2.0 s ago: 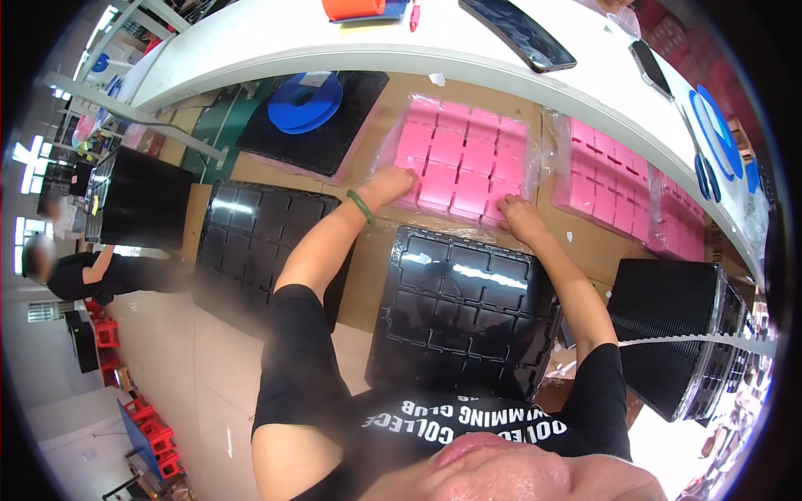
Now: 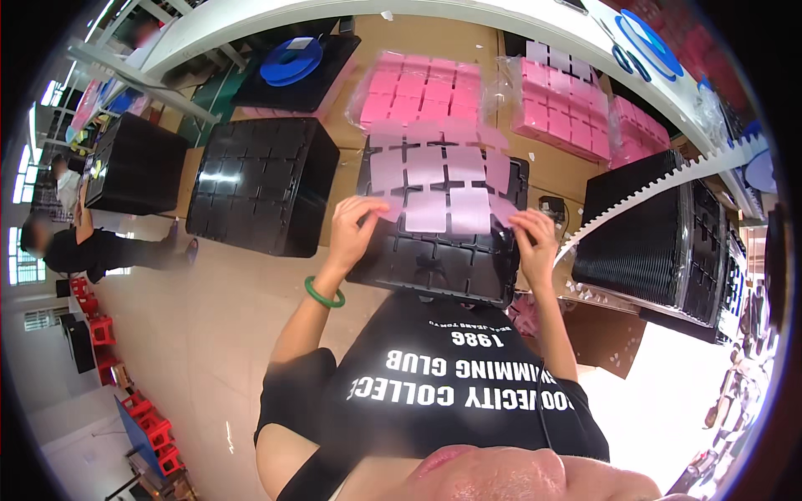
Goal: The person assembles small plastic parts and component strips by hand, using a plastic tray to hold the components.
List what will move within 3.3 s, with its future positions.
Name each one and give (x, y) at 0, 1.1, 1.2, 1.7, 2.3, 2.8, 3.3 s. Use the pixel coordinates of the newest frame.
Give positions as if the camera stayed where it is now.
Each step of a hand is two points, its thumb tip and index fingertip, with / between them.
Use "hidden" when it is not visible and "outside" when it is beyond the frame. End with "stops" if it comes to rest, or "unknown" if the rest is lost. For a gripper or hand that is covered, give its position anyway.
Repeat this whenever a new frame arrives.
pink slotted foam sheet: (444, 179) (440, 215) (439, 216) (441, 217) (439, 218) (437, 223) (436, 216)
left hand: (377, 215)/(383, 212) (360, 258)/(369, 249) (359, 264)/(368, 254) (361, 278)/(371, 262) (384, 160)/(353, 142) (378, 153)/(354, 149) (363, 262)/(333, 240)
right hand: (517, 230)/(514, 222) (496, 287)/(492, 279) (494, 290)/(491, 283) (492, 297)/(491, 288) (507, 179)/(534, 170) (510, 176)/(532, 171) (489, 284)/(524, 253)

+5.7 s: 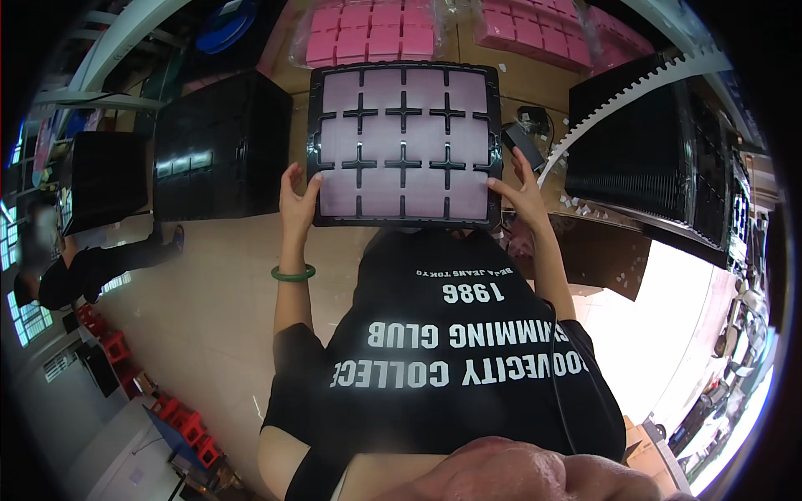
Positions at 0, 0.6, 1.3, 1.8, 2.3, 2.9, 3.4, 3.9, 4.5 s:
pink slotted foam sheet: (403, 140) (401, 146) (219, 118) hidden hidden hidden hidden hidden hidden
black plastic tray: (403, 145) (396, 147) (205, 138) (189, 175) (194, 169) (201, 165) stops
long white notched strip: (620, 100) (620, 100) (620, 100) (620, 100) (629, 85) (606, 87) (629, 121) (604, 181) (602, 206)
left hand: (319, 176)/(297, 164) (319, 118)/(302, 126) (114, 188)/(111, 172) (235, 143)/(233, 139) (248, 151)/(244, 146) (342, 121)/(329, 98) (526, 216)/(529, 207) (484, 248)/(489, 255) (489, 272)/(490, 274)
right hand: (486, 180)/(511, 146) (491, 101)/(523, 87) (527, 174)/(548, 153) (523, 191)/(543, 168) (545, 178)/(560, 161) (565, 131)/(591, 119) (544, 178)/(536, 167) (495, 242)/(483, 234) (474, 188)/(476, 184)

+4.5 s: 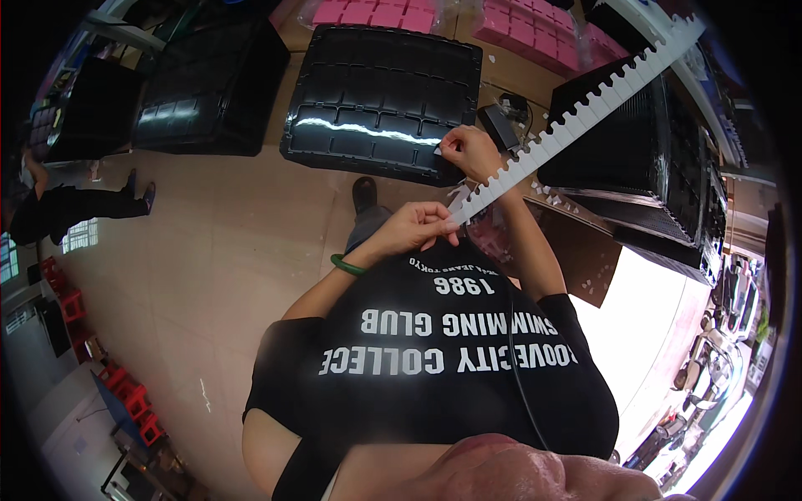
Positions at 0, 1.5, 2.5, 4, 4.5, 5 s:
long white notched strip: (570, 128) (564, 123) (566, 122) (556, 103) stops
left hand: (453, 224)/(453, 228) (433, 216)/(434, 220) (432, 212)/(432, 218) (425, 198)/(427, 209) stops

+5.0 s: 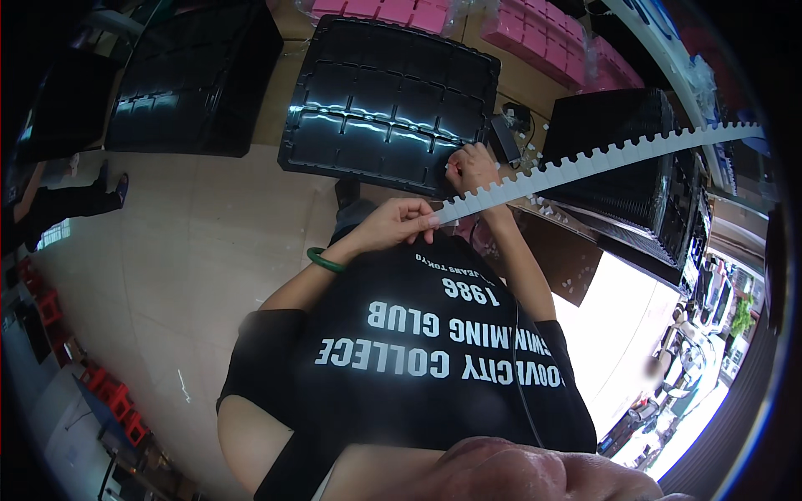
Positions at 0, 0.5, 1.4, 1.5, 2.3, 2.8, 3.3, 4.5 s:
long white notched strip: (595, 162) (591, 157) (529, 145) (524, 144) (517, 135) (525, 143) (526, 149) (537, 129)
small white adhesive tab: (449, 168) (525, 232) hidden hidden hidden hidden hidden hidden
small white adhesive tab: hidden hidden (364, 181) (340, 159) (329, 149) (326, 150) (325, 155) hidden
left hand: (437, 221)/(435, 229) (424, 210)/(427, 217) (340, 199)/(349, 208) (333, 201)/(341, 210) (331, 191)/(337, 198) (341, 191)/(346, 199) (342, 195)/(346, 203) (337, 162)/(342, 177)
right hand: (453, 166)/(457, 162) (522, 229)/(524, 225) (372, 171)/(370, 174) (349, 156)/(352, 155) (334, 144)/(338, 139) (333, 146)/(334, 140) (332, 151)/(334, 145) (388, 142)/(366, 146)

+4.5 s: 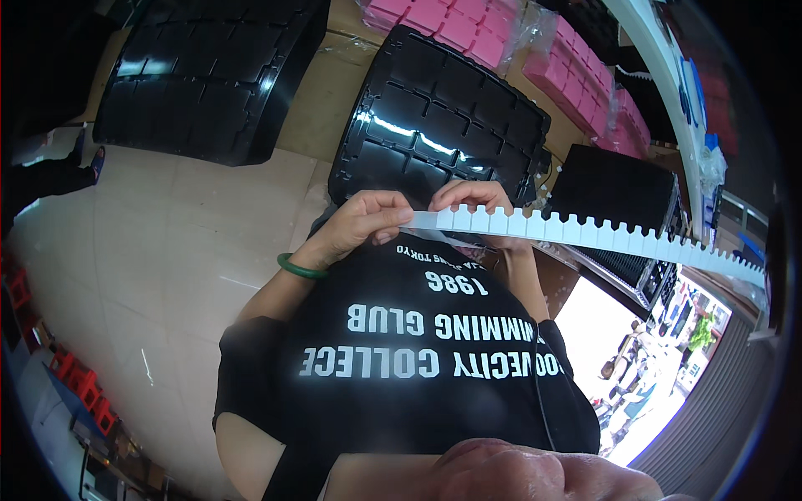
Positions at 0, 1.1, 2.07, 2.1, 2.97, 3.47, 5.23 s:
small white adhesive tab: (444, 220) (415, 62) (413, 57) (414, 56) (441, 62) hidden hidden
left hand: (407, 212)/(407, 226) (412, 208)/(412, 218) (417, 211)/(417, 223) (417, 212)/(417, 224) (421, 216)/(418, 227) (425, 211)/(423, 223) (424, 225)/(421, 236)
right hand: (477, 217)/(442, 205) (424, 58)/(426, 54) (420, 54)/(421, 47) (420, 56)/(421, 49) (456, 65)/(459, 64) (548, 248)/(549, 235) (527, 133)/(528, 131)

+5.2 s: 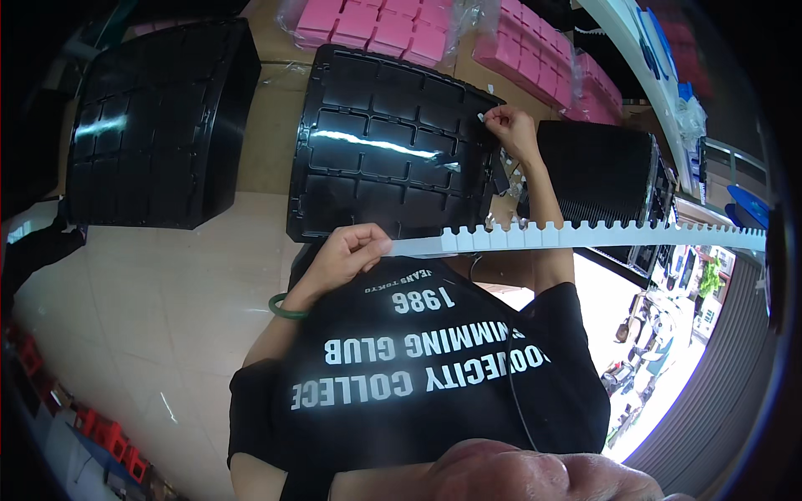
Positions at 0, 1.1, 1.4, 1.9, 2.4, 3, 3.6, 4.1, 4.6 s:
long white notched strip: (583, 235) (606, 180) stops
small white adhesive tab: (481, 116) (533, 210) hidden hidden hidden hidden hidden hidden hidden
pink slotted foam sheet: (376, 25) (376, 25) (376, 25) (376, 7) outside (431, 94) (410, 144) (410, 150) (405, 153)
left hand: (388, 245)/(388, 256) (420, 42)/(423, 32) (310, 27)/(320, 10) (311, 31)/(315, 21) outside (346, 127)/(371, 116) (326, 198)/(349, 188) (322, 205)/(346, 195) (318, 218)/(339, 207)
right hand: (488, 122)/(489, 120) (542, 222)/(537, 214) (457, 61)/(458, 55) (433, 54)/(430, 50) (468, 25)/(462, 21) (495, 168)/(506, 152) (465, 223)/(470, 210) (465, 228)/(465, 220) (463, 232)/(463, 222)

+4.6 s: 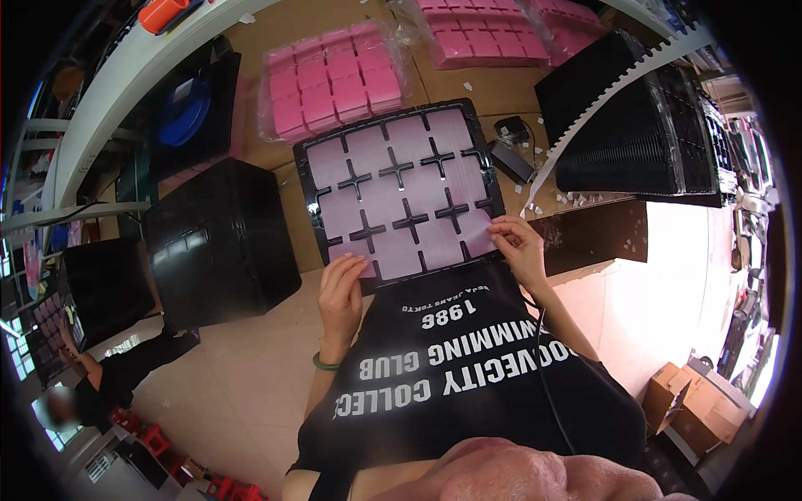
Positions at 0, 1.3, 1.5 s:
left hand: (352, 279)/(363, 265) (326, 196)/(290, 184) (343, 262)/(297, 244)
right hand: (496, 238)/(491, 229) (472, 160)/(499, 129) (476, 226)/(505, 182)

